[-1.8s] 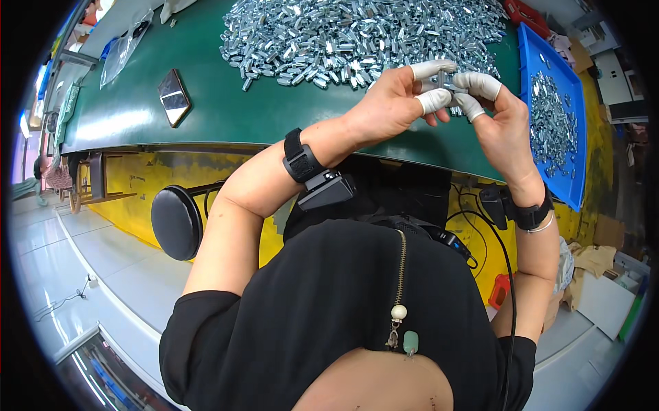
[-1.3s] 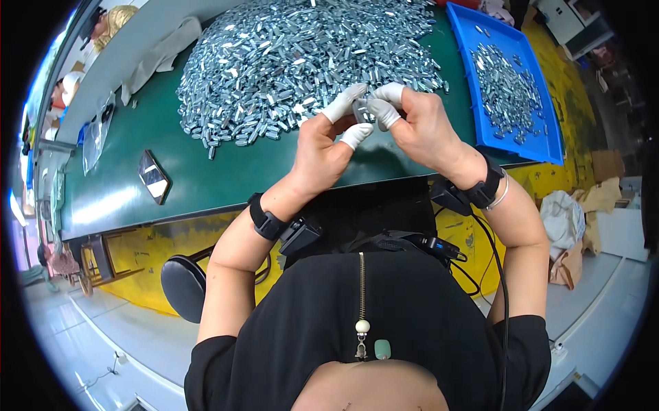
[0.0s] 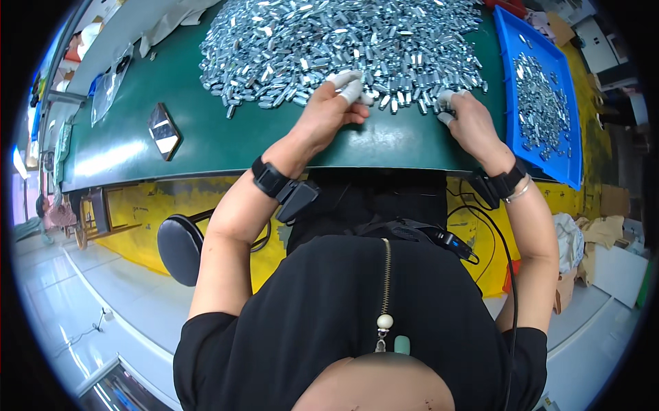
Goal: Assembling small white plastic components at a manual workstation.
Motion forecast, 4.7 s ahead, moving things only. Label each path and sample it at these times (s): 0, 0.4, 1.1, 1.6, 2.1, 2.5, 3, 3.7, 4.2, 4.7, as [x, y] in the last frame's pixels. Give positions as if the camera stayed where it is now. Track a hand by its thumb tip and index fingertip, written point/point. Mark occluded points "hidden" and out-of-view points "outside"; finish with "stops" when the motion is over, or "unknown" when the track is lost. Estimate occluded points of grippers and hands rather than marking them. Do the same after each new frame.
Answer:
left hand: [362, 83]/[367, 77] [394, 83]/[395, 79] [407, 100]/[414, 91] [411, 83]/[423, 75] [398, 37]/[413, 29] [429, 29]/[438, 22] [442, 35]/[443, 27] [420, 9]/[414, 4] outside outside
right hand: [445, 114]/[443, 102] [436, 104]/[433, 91] [329, 104]/[321, 99] [366, 108]/[357, 86] [350, 79]/[349, 47] [379, 58]/[374, 34] [389, 49]/[381, 34] [419, 54]/[415, 49] [368, 98]/[352, 85] [355, 98]/[347, 85]

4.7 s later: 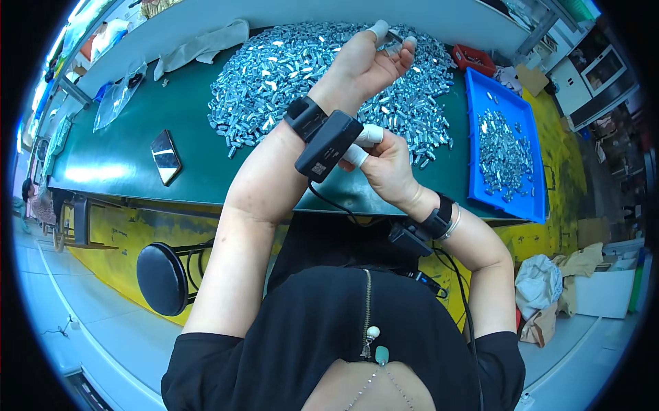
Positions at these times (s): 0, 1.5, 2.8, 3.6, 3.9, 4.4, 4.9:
gray metal ring gauge: [393, 40] [399, 61] hidden hidden hidden [404, 132] [353, 103]
left hand: [381, 25]/[399, 31] [394, 42]/[403, 51] [389, 80]/[386, 67] [401, 149]/[409, 139] [438, 176]/[445, 171] [398, 141]/[408, 129] [368, 104]/[372, 94]
right hand: [340, 152]/[335, 141] [353, 157]/[350, 146] [350, 121]/[348, 118] [347, 136]/[341, 131] [349, 141]/[341, 132] [406, 65]/[390, 60] [423, 73]/[404, 70]

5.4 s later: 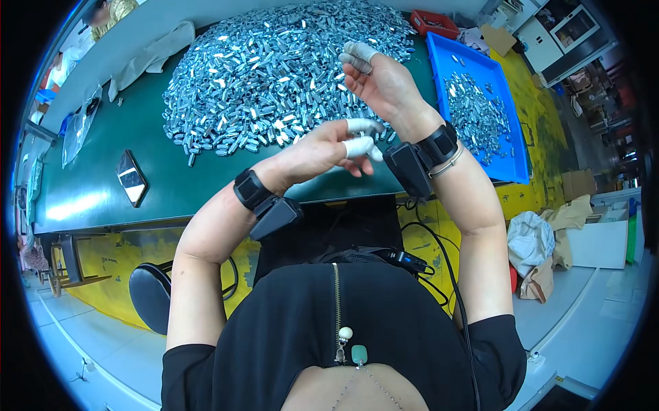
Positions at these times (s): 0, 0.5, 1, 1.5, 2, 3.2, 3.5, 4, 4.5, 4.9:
gray metal ring gauge: hidden hidden hidden hidden [363, 144] hidden hidden [284, 111] [318, 111] [334, 103]
left hand: [373, 141]/[384, 132] [387, 156]/[396, 152] [372, 139]/[392, 145] [361, 139]/[394, 139] [382, 188]/[401, 172] [371, 154]/[381, 145] [394, 157]/[406, 148] [308, 84]/[320, 93] [311, 81]/[334, 85] [324, 82]/[350, 85]
right hand: [357, 47]/[346, 49] [349, 40]/[337, 42] [285, 70]/[275, 72] [246, 178]/[233, 169] [273, 279]/[262, 277] [278, 201]/[291, 208] [275, 196]/[286, 204] [345, 93]/[334, 105] [327, 117]/[319, 108] [341, 107]/[334, 101]

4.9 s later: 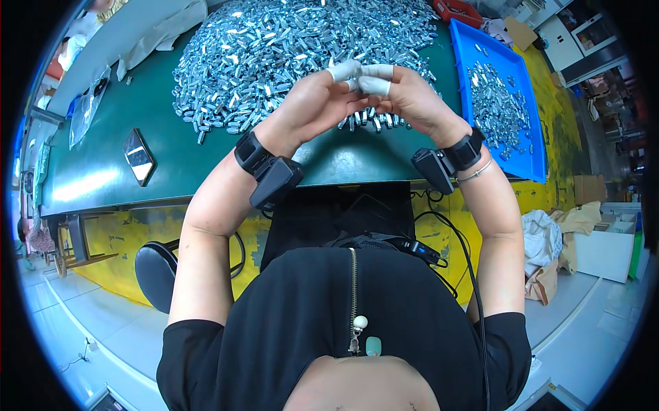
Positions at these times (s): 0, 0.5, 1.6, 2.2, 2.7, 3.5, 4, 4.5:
gray metal ring gauge: [354, 82] [347, 85] [314, 103] [348, 114] [346, 118] [357, 106] [327, 106] [362, 120]
small silver threaded stud: hidden hidden hidden [359, 103] [353, 117] [366, 107] hidden hidden
left hand: [345, 60]/[372, 65] [362, 88]/[371, 69] [326, 109]/[332, 90] [341, 106]/[364, 112] [350, 136]/[356, 95] [352, 115]/[359, 84] [334, 109]/[336, 88] [359, 118]/[377, 118]
right hand: [361, 87]/[354, 80] [364, 80]/[354, 83] [390, 126]/[391, 117] [365, 110]/[361, 95] [362, 117]/[360, 112] [377, 104]/[371, 107] [415, 129]/[416, 122] [378, 121]/[373, 111]

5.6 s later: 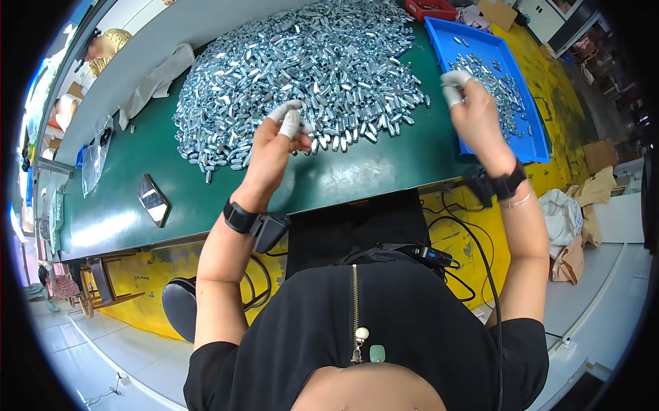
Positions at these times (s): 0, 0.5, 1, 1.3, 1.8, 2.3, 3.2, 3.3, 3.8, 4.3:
gray metal ring gauge: hidden [309, 135] [345, 129] [344, 128] [345, 130] [348, 132] [352, 136] [353, 136] [349, 132] [357, 131]
small silver threaded stud: hidden hidden [354, 122] [351, 128] [352, 128] [413, 101] hidden hidden hidden hidden
left hand: [300, 117]/[306, 107] [320, 132]/[320, 117] [335, 128]/[359, 127] [350, 142]/[356, 114] [354, 146]/[353, 107] [337, 119]/[347, 110] [344, 128]/[363, 131] [340, 127]/[365, 132] [357, 151]/[357, 108] [362, 145]/[368, 116]
right hand: [443, 91]/[444, 83] [433, 107]/[428, 98] [360, 127]/[354, 114] [360, 128]/[358, 122] [359, 133]/[358, 135] [420, 109]/[420, 98] [368, 137]/[360, 127] [370, 132]/[363, 123] [363, 124]/[359, 120] [372, 136]/[370, 131]

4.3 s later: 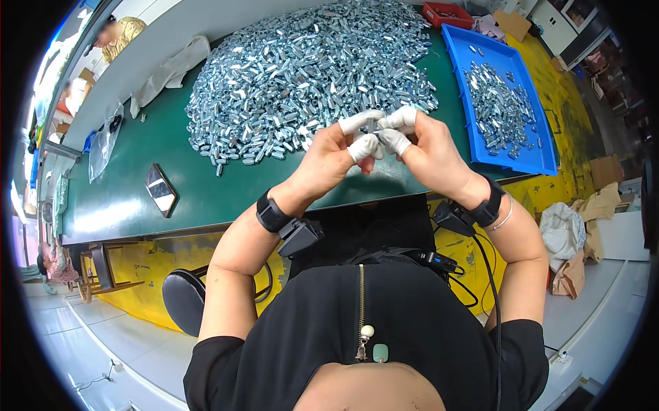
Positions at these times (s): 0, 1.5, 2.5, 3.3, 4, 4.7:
gray metal ring gauge: [372, 132] [365, 130] [363, 134] [314, 120] [357, 126] [358, 128]
left hand: [376, 146]/[383, 118] [362, 131]/[380, 126] [368, 149]/[372, 107] [326, 122]/[326, 103] [351, 123]/[364, 125] [366, 141]/[367, 109]
right hand: [386, 138]/[384, 132] [385, 132]/[378, 122] [375, 123]/[374, 125] [463, 96]/[464, 87] [382, 123]/[376, 106] [373, 131]/[369, 118]

